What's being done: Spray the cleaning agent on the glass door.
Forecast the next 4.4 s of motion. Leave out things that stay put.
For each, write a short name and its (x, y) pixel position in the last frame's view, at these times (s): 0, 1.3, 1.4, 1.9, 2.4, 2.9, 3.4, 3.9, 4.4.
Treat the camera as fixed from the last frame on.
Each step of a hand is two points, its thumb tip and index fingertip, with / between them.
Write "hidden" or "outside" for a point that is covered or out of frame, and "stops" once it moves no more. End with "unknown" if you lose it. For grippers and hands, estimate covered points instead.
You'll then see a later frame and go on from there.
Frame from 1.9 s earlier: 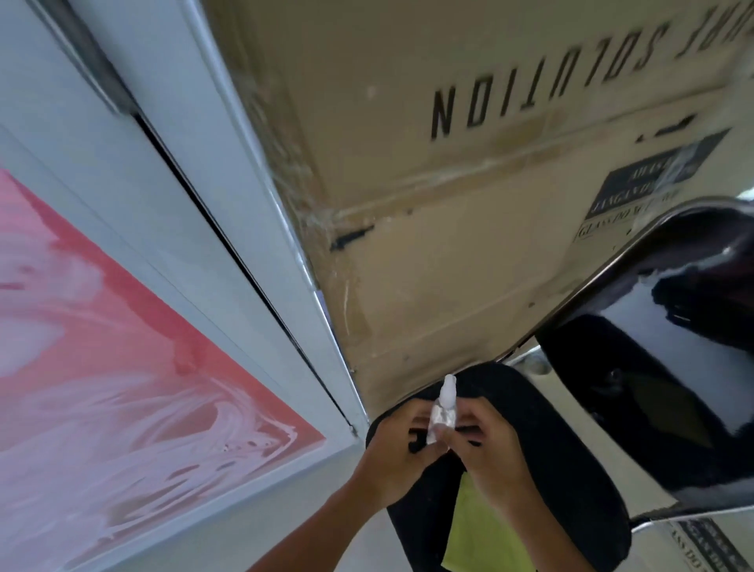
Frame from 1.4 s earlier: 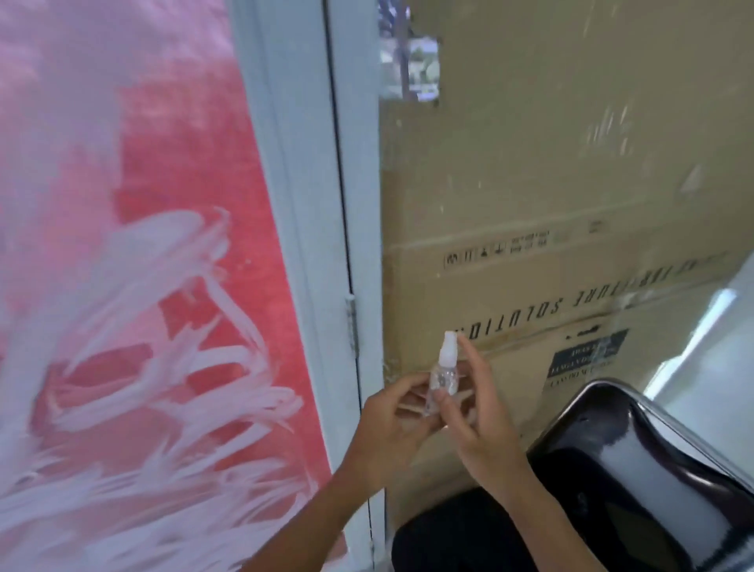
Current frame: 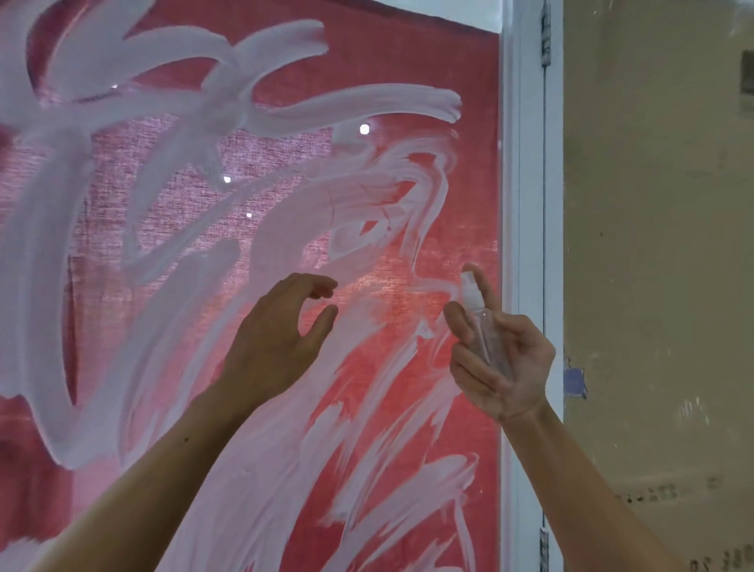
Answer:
small clear spray bottle: (485, 330) (451, 148) (451, 145) (438, 142) (435, 139) (380, 146) (314, 113) (269, 106) (226, 88)
left hand: (331, 308)/(332, 287) (314, 212)/(308, 200) (316, 214)/(311, 202) (286, 210)/(282, 196) (259, 206)/(257, 194) (243, 212)/(243, 204) (171, 189)/(174, 179) (70, 170)/(46, 138) (8, 161)/outside
right hand: (473, 313)/(451, 271) (440, 148)/(447, 114) (441, 145)/(453, 106) (426, 141)/(435, 111) (422, 141)/(435, 98) (369, 147)/(373, 111) (300, 117)/(304, 77) (253, 105)/(259, 68) (211, 91)/(211, 48)

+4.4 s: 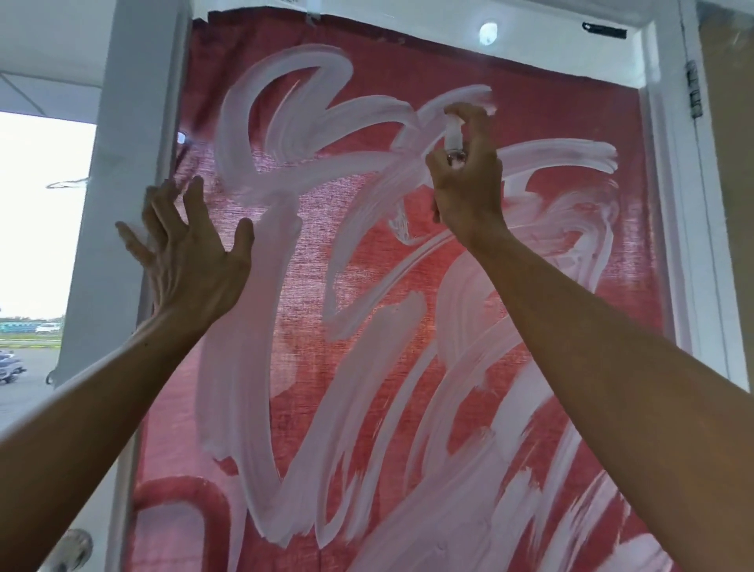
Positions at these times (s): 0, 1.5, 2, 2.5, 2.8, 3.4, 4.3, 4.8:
small clear spray bottle: (455, 151) (380, 235) (436, 311) (582, 309) (596, 288) (662, 334) (686, 459) (657, 471)
left hand: (243, 222)/(194, 182) (200, 243)/(139, 191) (200, 228)/(142, 198) (328, 254)/(321, 231) (396, 283)/(400, 274) (542, 393)/(552, 396) outside (376, 570)/(377, 547)
right hand: (441, 154)/(446, 116) (364, 234)/(368, 198) (421, 311)/(426, 274) (563, 310)/(576, 280) (579, 288)/(587, 259) (644, 334)/(652, 300) (658, 452)/(668, 418) (631, 466)/(637, 428)

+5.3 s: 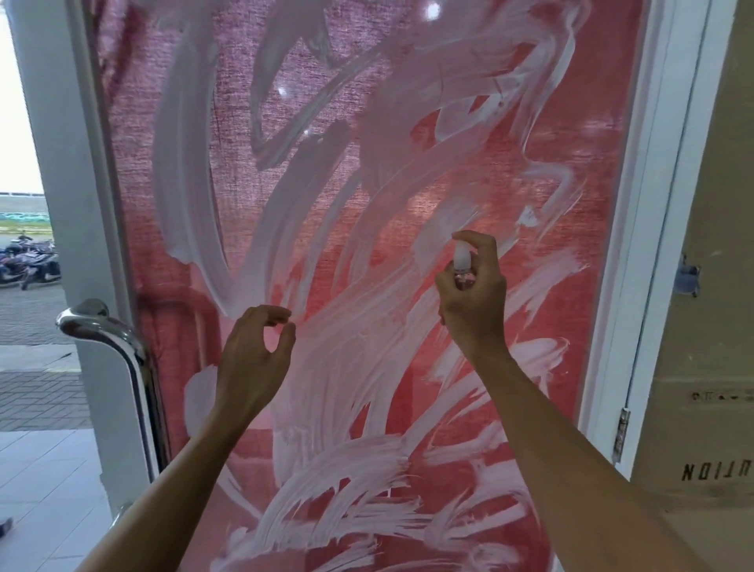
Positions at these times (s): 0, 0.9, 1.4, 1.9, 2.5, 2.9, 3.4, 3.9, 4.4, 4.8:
small clear spray bottle: (463, 271) (239, 160) (311, 297) (296, 294) (348, 398) (286, 425) (362, 405) (477, 330) (573, 299) (533, 379)
left hand: (285, 325)/(287, 313) (181, 279)/(186, 270) (193, 295)/(193, 288) (197, 290)/(199, 289) (182, 289)/(188, 297) (207, 290)/(212, 296) (232, 300)/(239, 307) (309, 289)/(314, 292) (350, 281)/(356, 284) (372, 296)/(377, 301)
right hand: (446, 269)/(451, 235) (224, 163)/(226, 128) (298, 294)/(301, 263) (287, 295)/(290, 260) (339, 396)/(340, 366) (277, 424)/(280, 395) (352, 402)/(348, 370) (465, 325)/(474, 307) (559, 297)/(578, 274) (521, 374)/(528, 351)

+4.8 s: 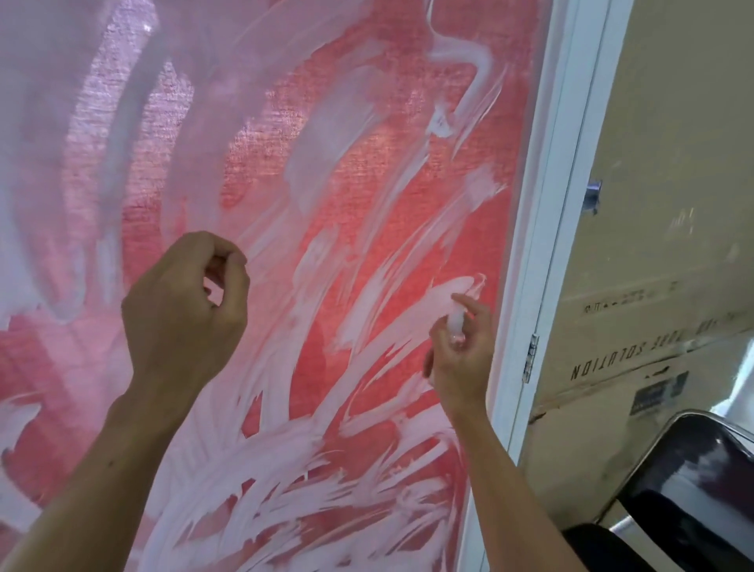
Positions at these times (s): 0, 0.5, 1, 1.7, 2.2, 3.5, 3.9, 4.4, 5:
small clear spray bottle: (456, 330) (486, 368) (359, 437) (137, 530) (233, 523) (481, 452) (493, 456) (533, 499) (586, 545)
left hand: (228, 259)/(238, 265) (231, 292)/(240, 295) (150, 311)/(167, 312) outside/(16, 335) (27, 339)/(44, 346) (313, 341)/(322, 346) (393, 363)/(403, 365) (473, 432)/(478, 438) (526, 506)/(531, 507)
right hand: (442, 325)/(449, 300) (469, 366)/(481, 345) (343, 431)/(345, 409) (125, 520)/(126, 485) (221, 511)/(230, 480) (469, 446)/(476, 432) (471, 454)/(479, 447) (512, 502)/(519, 468) (569, 558)/(585, 523)

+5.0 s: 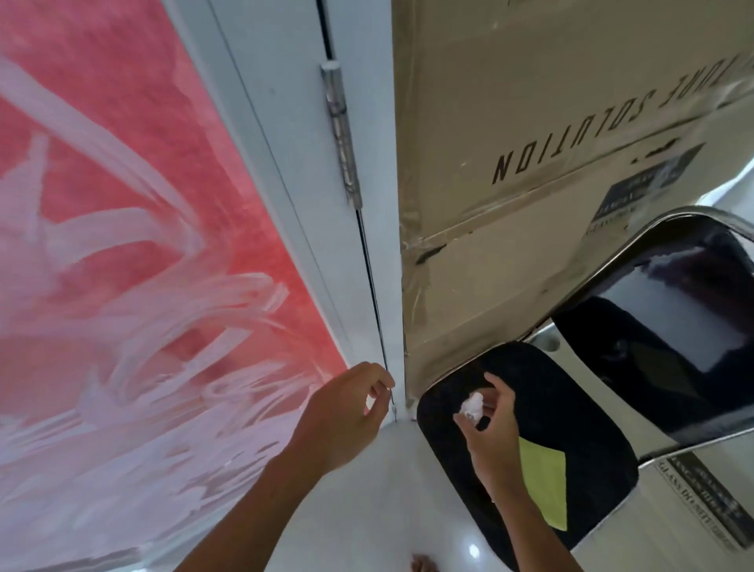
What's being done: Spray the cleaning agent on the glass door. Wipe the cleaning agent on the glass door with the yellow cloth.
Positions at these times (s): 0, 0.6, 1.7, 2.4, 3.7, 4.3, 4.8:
small clear spray bottle: (472, 408) (472, 423) (472, 423) hidden hidden hidden hidden
yellow cloth with black edge: (542, 481) (542, 481) (526, 476) (542, 467) hidden hidden hidden
left hand: (384, 387)/(393, 385) (406, 407)/(412, 408) (469, 460)/(472, 464) (521, 455)/(533, 423) unknown
right hand: (454, 416)/(482, 377) (462, 431)/(475, 397) (541, 489)/(570, 482) (529, 459)/(534, 454) unknown

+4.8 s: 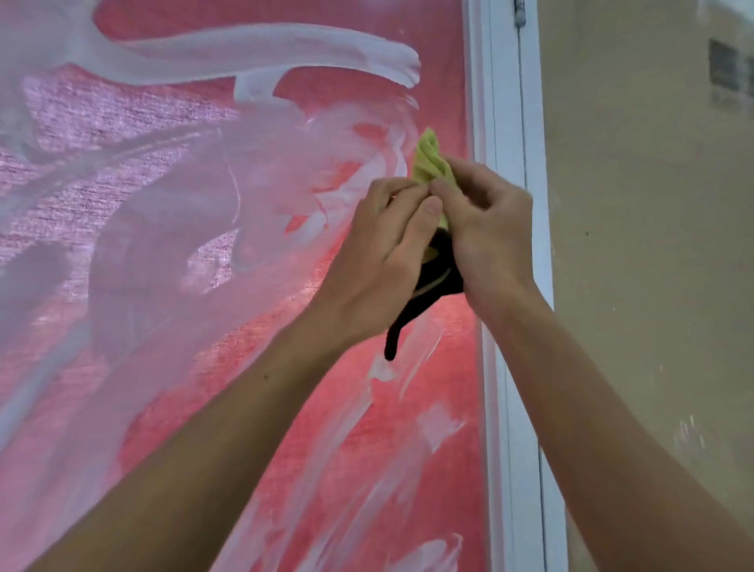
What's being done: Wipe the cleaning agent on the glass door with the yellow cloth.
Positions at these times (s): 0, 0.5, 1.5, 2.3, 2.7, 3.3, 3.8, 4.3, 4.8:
yellow cloth with black edge: (432, 230) (437, 140) (408, 114) (404, 107) (404, 108) (385, 109) (375, 102) (398, 98) (391, 105)
left hand: (428, 200)/(449, 199) (363, 118)/(356, 98) (279, 51)/(228, 2) (281, 50)/outside stops
right hand: (434, 178)/(427, 163) (452, 63)/(442, 87) (407, 42)/(403, 61) (395, 34)/(392, 76) (401, 38)/(407, 72) (354, 25)/(376, 70) (351, 20)/(364, 64) (394, 41)/(393, 19) (385, 69)/(385, 72)

